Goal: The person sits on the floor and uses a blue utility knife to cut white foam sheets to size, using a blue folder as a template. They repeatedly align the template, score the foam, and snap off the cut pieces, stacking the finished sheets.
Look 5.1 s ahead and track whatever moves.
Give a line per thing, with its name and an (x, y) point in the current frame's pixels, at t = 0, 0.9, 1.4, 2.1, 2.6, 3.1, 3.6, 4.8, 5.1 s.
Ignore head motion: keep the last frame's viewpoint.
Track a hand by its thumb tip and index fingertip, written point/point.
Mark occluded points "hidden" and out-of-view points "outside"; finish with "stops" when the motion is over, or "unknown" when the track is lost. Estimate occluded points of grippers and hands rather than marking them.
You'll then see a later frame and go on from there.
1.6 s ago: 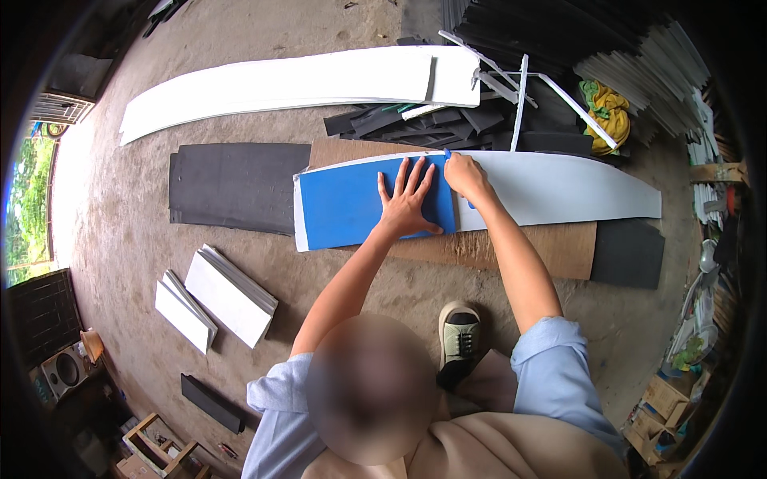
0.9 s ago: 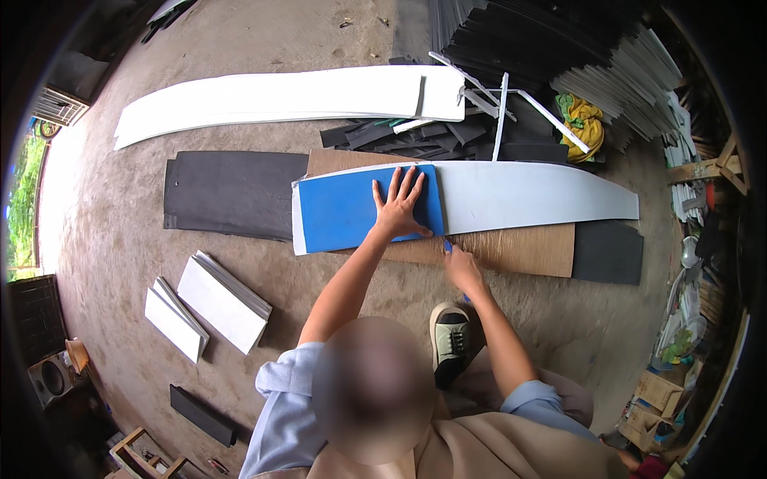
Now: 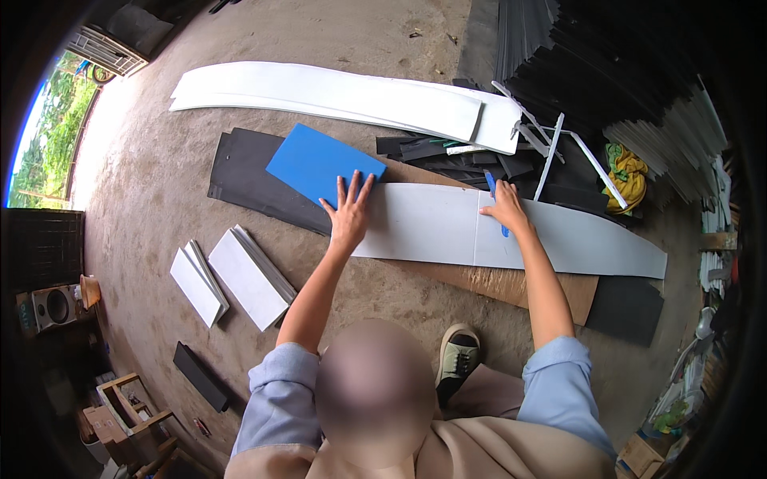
blue rectangular template: (324, 165) (299, 168) stops
blue utility knife: (494, 192) (535, 267) (527, 275) (503, 265) (496, 265) (490, 263) (486, 264) (470, 270) (517, 292)
long tapered white foam sheet: (554, 237) (583, 267) (597, 279) (586, 266) (580, 263) (576, 253) (576, 253) (572, 244) (576, 239)
left hand: (363, 205)/(371, 178) (457, 216)/(473, 193) (451, 222)/(479, 212) (472, 234)/(481, 224) (478, 239)/(488, 228) (472, 245)/(480, 235) (472, 249)/(480, 240) (477, 235)/(474, 228) (468, 218)/(469, 199)
right hand: (484, 211)/(496, 193) (545, 250)/(541, 251) (521, 289)/(518, 281) (498, 276)/(501, 278) (492, 276)/(497, 276) (484, 275)/(492, 276) (486, 282)/(492, 276) (465, 278)/(470, 281) (511, 274)/(509, 288)

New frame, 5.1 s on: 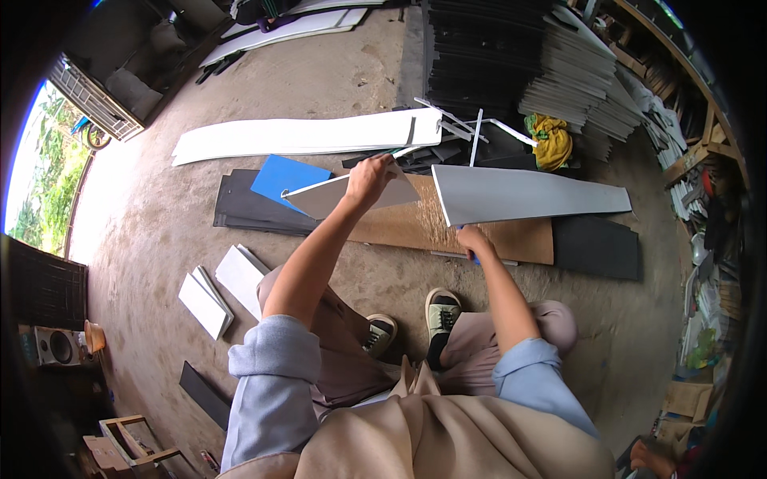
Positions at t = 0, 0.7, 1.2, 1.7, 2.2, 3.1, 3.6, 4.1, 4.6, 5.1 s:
blue rectangular template: (285, 180) (285, 180) (285, 180) (285, 180) (270, 180) (347, 214) stops
blue utility knife: (469, 247) (409, 125) (419, 157) (434, 195) (420, 202) (417, 194) (419, 194) (422, 195) stops
rectangular white foam piece: (342, 195) (379, 189) (362, 198) (368, 221) (354, 221) (340, 192) (343, 192) (342, 193) (339, 195) (336, 196)
left hand: (394, 175)/(391, 163) (358, 151)/(352, 140) (275, 222)/(269, 219) (300, 223)/(301, 222) (282, 203)/(280, 207) (306, 234)/(296, 226) (309, 239)/(297, 227) (310, 239)/(299, 226) stops
right hand: (458, 233)/(461, 246) (411, 151)/(417, 137) (406, 168)/(413, 163) (421, 200)/(428, 197) (408, 205)/(414, 202) (407, 209)/(411, 202) (409, 209)/(415, 201) (410, 210)/(416, 200) (414, 210)/(419, 199) (418, 207)/(421, 197)

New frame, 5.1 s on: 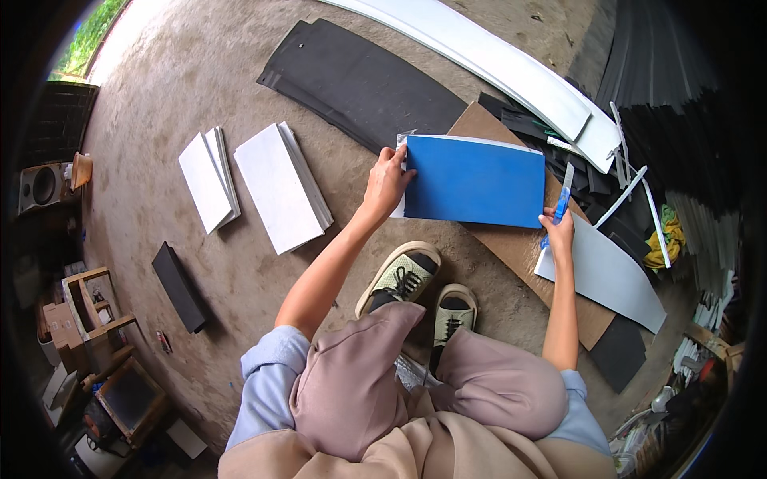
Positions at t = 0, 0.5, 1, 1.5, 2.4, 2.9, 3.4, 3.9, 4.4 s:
blue rectangular template: (473, 181) (476, 183) (505, 160) (476, 210) (427, 181) stops
blue utility knife: (561, 206) (562, 207) (585, 196) (602, 145) (542, 181) (514, 189) (503, 170) (510, 236) (503, 168)
rectangular white foam piece: (467, 139) (467, 140) (436, 120) (559, 146) (497, 179) (505, 173) (505, 209) (505, 177) (506, 207)
left hand: (411, 173)/(406, 145) (404, 175)/(389, 144) (443, 175)/(425, 155) (529, 159)/(531, 117) (484, 158)/(488, 140) (491, 155)/(488, 140) stops
right hand: (541, 216)/(551, 209) (541, 217)/(551, 210) (559, 200)/(571, 197) (559, 188)/(581, 167) (541, 184)/(529, 194) (512, 195)/(516, 194) (504, 159)/(506, 159) (509, 240)/(513, 240) (501, 156)/(503, 157)

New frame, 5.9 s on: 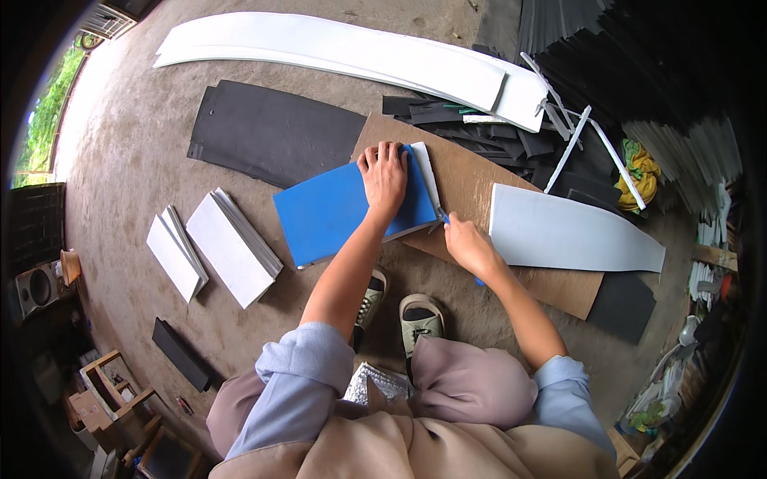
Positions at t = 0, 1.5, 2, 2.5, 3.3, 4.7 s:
blue rectangular template: (350, 208) (347, 211) (335, 184) (288, 171) (271, 168) (271, 168)
blue utility knife: (449, 224) (445, 187) (456, 175) (522, 186) (548, 227) (480, 206)
rectangular white foam piece: (425, 175) (423, 169) (416, 207) (421, 189) (417, 217) (362, 212)
left hand: (406, 155)/(398, 146) (413, 159)/(396, 146) (400, 151)/(383, 124) (355, 134)/(355, 116) (448, 188)/(456, 156) (455, 183)/(458, 167)
right hand: (450, 224)/(456, 224) (427, 181)/(440, 176) (433, 175)/(448, 165) (503, 168)/(518, 164) (547, 208)/(554, 207) (481, 215)/(487, 217)

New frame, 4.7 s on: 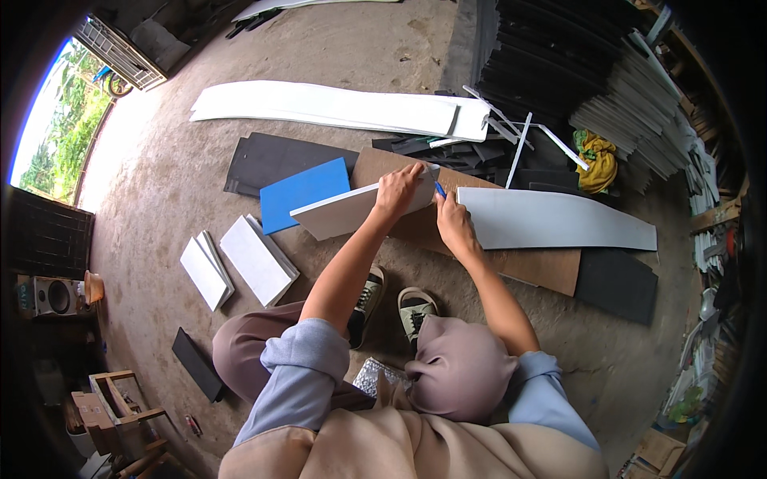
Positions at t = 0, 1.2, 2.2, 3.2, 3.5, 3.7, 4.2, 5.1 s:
blue utility knife: (440, 192) (434, 193) (430, 202) (472, 193) (473, 91) (421, 74) (454, 95) (518, 146)
rectangular white foam piece: (357, 208) (355, 212) (355, 211) (380, 181) (351, 161) (336, 178) (357, 201) (337, 217)
thin white foam strip: hidden hidden hidden (411, 134) (380, 74) (357, 82) (418, 67) (516, 118)
left hand: (421, 181)/(420, 169) (417, 187)/(418, 179) (424, 187)/(422, 177) (399, 141)/(392, 134) (363, 93)/(355, 88) (342, 108)/(333, 102) (361, 150)/(350, 134) (315, 190)/(307, 174)
right hand: (440, 196)/(448, 201) (434, 200)/(443, 204) (435, 214)/(437, 214) (467, 194)/(468, 207) (439, 113)/(457, 90) (403, 116)/(425, 99) (422, 109)/(447, 109) (502, 127)/(501, 136)

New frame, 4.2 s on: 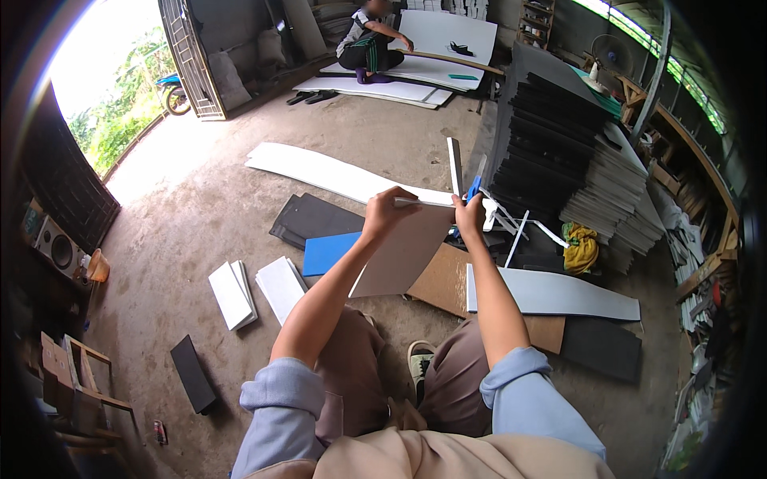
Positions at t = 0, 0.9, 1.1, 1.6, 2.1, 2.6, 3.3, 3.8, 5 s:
blue rectangular template: (330, 254) (330, 254) (330, 254) (330, 254) (339, 254) (382, 254) (395, 261) stops
blue utility knife: (475, 188) (514, 228) (494, 215) (448, 226) (444, 264) (443, 255) (440, 259) stops
rectangular white foam piece: (403, 249) (396, 247) (395, 241) (407, 235) (411, 263) (418, 262) stops
thin white foam strip: (454, 166) (514, 208) (489, 189) (448, 197) (447, 240) (435, 234) stops
left hand: (419, 209)/(412, 199) (386, 227)/(382, 216) (378, 217)/(373, 209) (344, 215)/(335, 215) (337, 265)/(331, 271) (356, 253)/(355, 250) (383, 268)/(366, 258) stops
right hand: (453, 195)/(468, 198) (504, 215)/(503, 221) (483, 200)/(487, 212) (434, 226)/(442, 223) (433, 260)/(440, 260) (435, 260)/(438, 258) (428, 269)/(434, 264) stops

